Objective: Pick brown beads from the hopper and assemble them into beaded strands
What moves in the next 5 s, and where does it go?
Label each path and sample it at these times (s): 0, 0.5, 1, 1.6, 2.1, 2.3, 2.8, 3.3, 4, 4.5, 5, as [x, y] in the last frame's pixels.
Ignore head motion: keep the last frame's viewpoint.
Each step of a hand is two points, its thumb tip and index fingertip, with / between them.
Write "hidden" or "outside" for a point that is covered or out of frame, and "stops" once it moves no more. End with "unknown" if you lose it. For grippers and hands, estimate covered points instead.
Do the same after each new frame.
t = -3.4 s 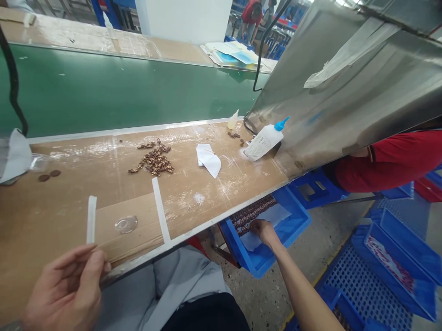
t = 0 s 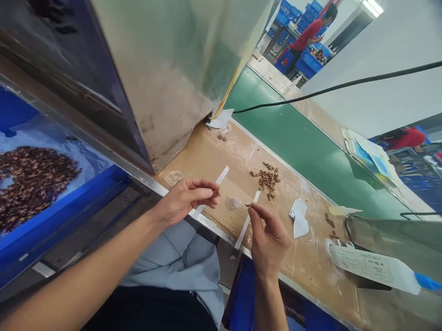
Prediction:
brown round button cap: hidden [209, 190] [207, 191] [210, 195] [214, 199] [216, 201] [234, 209] [243, 214] [241, 217] stops
small bronze metal fitting: [248, 205] [237, 202] [236, 202] [239, 203] [243, 201] [246, 204] [262, 211] [259, 215] [252, 218] [248, 215] [246, 215]
left hand: [214, 193]/[216, 190] [206, 189]/[211, 186] [206, 190]/[211, 188] [208, 193]/[213, 193] [212, 198]/[217, 194] [215, 199]/[218, 196] [235, 206]/[236, 205] [244, 214]/[242, 210] [241, 216]/[239, 216] [237, 214]/[235, 213] [238, 214]/[235, 215]
right hand: [253, 210]/[251, 207] [242, 206]/[237, 204] [241, 205]/[238, 204] [244, 207]/[240, 205] [248, 206]/[245, 204] [252, 208]/[250, 205] [269, 210]/[266, 208] [268, 216]/[265, 213] [259, 218]/[260, 217] [254, 216]/[255, 215] [252, 216]/[251, 216]

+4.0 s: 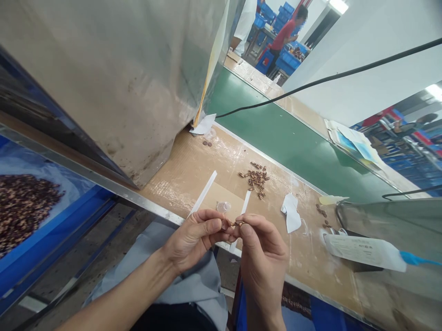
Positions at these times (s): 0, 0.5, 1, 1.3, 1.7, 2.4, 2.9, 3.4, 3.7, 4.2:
brown round button cap: [226, 224] [223, 223] [223, 223] [223, 223] [224, 222] [225, 222] [226, 229] [229, 231] [232, 233] [241, 242]
small bronze metal fitting: [237, 223] [232, 221] [230, 221] [230, 222] [230, 223] [229, 224] [232, 229] [235, 232] [239, 237] [246, 243]
left hand: [224, 223]/[225, 223] [221, 221]/[221, 220] [222, 222]/[221, 222] [223, 222]/[222, 222] [224, 221]/[222, 221] [227, 219]/[221, 219] [223, 228]/[222, 251] [224, 232]/[226, 252] [227, 234]/[229, 250] [236, 248]/[239, 258]
right hand: [244, 223]/[244, 221] [238, 221]/[239, 220] [237, 221]/[235, 221] [236, 222]/[234, 223] [235, 225]/[233, 225] [235, 231]/[233, 230] [239, 232]/[237, 233] [238, 238]/[240, 238] [243, 239]/[245, 241] [250, 251]/[255, 253]

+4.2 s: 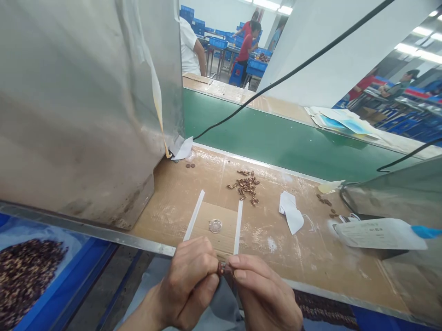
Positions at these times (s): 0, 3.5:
right hand: [234, 275]/[234, 277] [252, 196]/[253, 204]

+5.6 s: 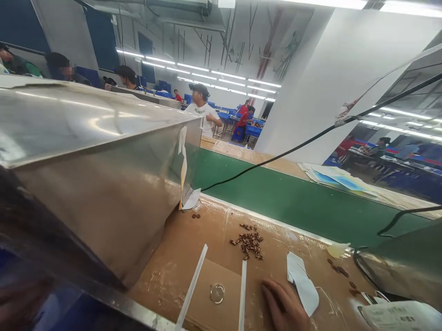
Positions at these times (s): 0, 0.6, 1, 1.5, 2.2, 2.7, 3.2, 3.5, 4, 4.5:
brown round button cap: hidden [202, 326] outside [195, 297] [188, 283] [187, 283] [185, 283] [190, 294] [199, 305] [209, 315]
small bronze metal fitting: hidden outside outside [232, 301] [218, 293] [218, 293] [219, 294] [225, 294] [226, 294] [221, 312]
right hand: [266, 287]/[262, 281] outside outside [235, 304]/[236, 301] [226, 294]/[218, 295] [227, 294]/[217, 296] [228, 295]/[219, 296] [231, 294]/[224, 295] [234, 298]/[225, 297] [224, 307]/[227, 303]

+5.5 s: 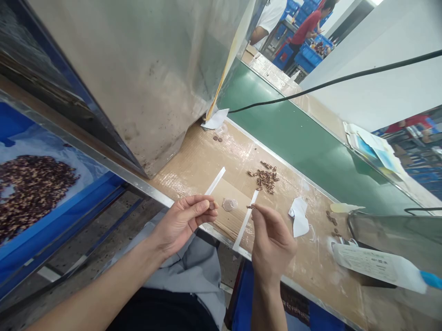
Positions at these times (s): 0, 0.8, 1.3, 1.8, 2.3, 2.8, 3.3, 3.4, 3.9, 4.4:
brown round button cap: [211, 205] [212, 204] [214, 210] [227, 223] stops
small bronze metal fitting: [249, 207] [239, 218] [249, 220] [238, 225] [233, 224] [232, 224] [232, 224] [232, 224] [230, 225] [229, 227]
left hand: [212, 203]/[213, 202] [213, 201]/[214, 201] [216, 207]/[216, 208] [229, 220]/[227, 222] [228, 218]/[227, 220] [226, 219]/[226, 221] [230, 218]/[227, 220] [230, 218]/[227, 220] [229, 218]/[225, 220] [229, 218]/[224, 223]
right hand: [255, 211]/[255, 208] [246, 223]/[240, 220] [253, 227]/[251, 224] [244, 227]/[243, 226] [240, 226]/[239, 225] [237, 227]/[237, 225] [237, 231]/[236, 229] [237, 231]/[235, 229] stops

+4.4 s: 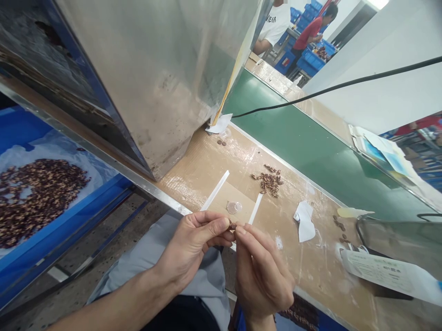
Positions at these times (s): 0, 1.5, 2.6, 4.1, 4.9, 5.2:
brown round button cap: [231, 226] [229, 226] [228, 230] [258, 227] hidden hidden
small bronze metal fitting: [234, 228] [234, 227] [233, 230] [263, 229] hidden hidden
left hand: [234, 219]/[229, 224] [235, 218]/[227, 224] [223, 226]/[220, 247] [218, 223]/[215, 244] [211, 215]/[211, 231] [211, 215]/[209, 231]
right hand: [239, 235]/[238, 231] [242, 233]/[236, 233] [241, 234]/[239, 235] [272, 237]/[268, 235] [281, 246]/[276, 242] [284, 245]/[277, 242]

